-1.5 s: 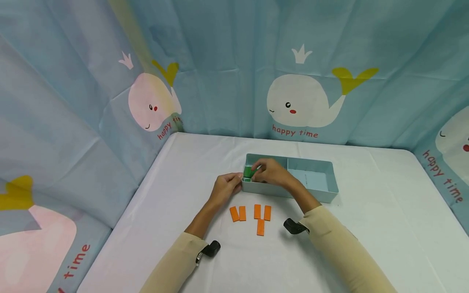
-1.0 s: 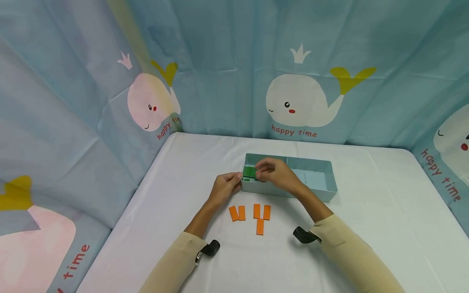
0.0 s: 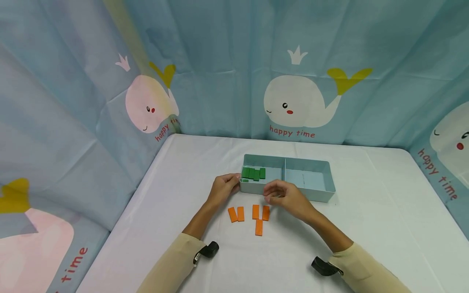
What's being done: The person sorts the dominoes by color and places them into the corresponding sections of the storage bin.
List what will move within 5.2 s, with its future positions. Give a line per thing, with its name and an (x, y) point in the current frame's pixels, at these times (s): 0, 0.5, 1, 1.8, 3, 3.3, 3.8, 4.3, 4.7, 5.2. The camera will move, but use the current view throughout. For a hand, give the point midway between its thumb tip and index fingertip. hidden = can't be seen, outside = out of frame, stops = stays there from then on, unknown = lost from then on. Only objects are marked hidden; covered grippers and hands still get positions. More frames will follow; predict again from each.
orange domino: (266, 213) (266, 213) (266, 213) (265, 212) (271, 209) (277, 203) (289, 192) (295, 184) (299, 177) (297, 173)
right hand: (260, 196) (261, 203) (261, 209) (260, 215) (266, 209) (272, 202) (284, 192) (292, 182) (296, 176) (294, 171)

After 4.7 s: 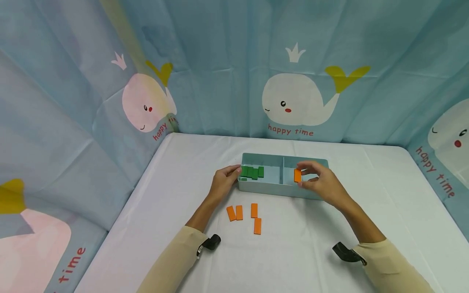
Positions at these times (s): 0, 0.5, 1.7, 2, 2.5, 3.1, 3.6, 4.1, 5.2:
orange domino: (298, 176) (295, 172) (287, 173) stops
right hand: (294, 175) (292, 170) (282, 172) (282, 172) (285, 172) (284, 174) (280, 182) (274, 192) (258, 221)

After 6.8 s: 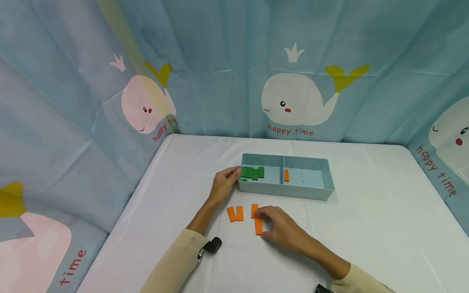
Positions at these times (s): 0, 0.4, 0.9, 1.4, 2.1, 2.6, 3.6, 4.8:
orange domino: (259, 227) (262, 223) (272, 210) (285, 194) (302, 177) (304, 171) (298, 172) (292, 176)
right hand: (254, 228) (257, 223) (268, 208) (282, 192) (301, 175) (303, 168) (296, 169) (292, 171)

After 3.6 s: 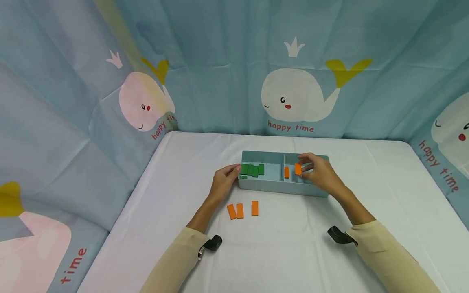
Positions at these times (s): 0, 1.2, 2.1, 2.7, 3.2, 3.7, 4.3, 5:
right hand: (296, 166) (293, 169) (293, 170) (290, 173) (281, 183) (274, 192) (263, 201) (254, 207)

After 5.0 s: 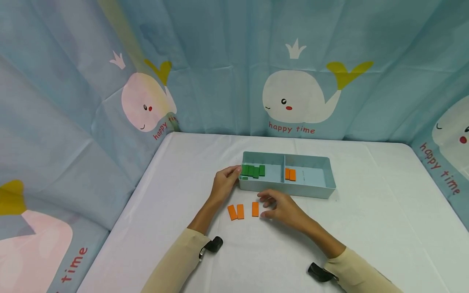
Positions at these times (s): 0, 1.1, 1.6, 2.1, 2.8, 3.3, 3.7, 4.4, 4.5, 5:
orange domino: (255, 209) (255, 209) (256, 209) (261, 208) (273, 200) (282, 194) (289, 188) (300, 177) (302, 175) (303, 171)
right hand: (254, 208) (250, 210) (250, 209) (256, 208) (269, 200) (278, 194) (286, 187) (298, 175) (299, 174) (301, 170)

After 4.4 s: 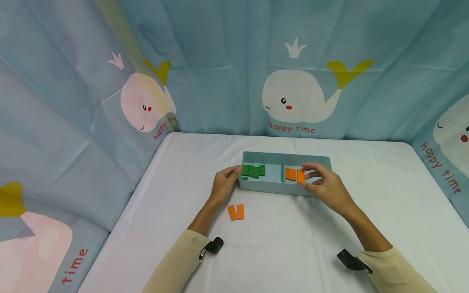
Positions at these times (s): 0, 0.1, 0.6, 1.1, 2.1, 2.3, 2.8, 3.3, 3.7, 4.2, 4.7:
right hand: (298, 175) (299, 174) (301, 169) (299, 168) (296, 172) (296, 171) (297, 170) (298, 170) (298, 172) (293, 174) (282, 184)

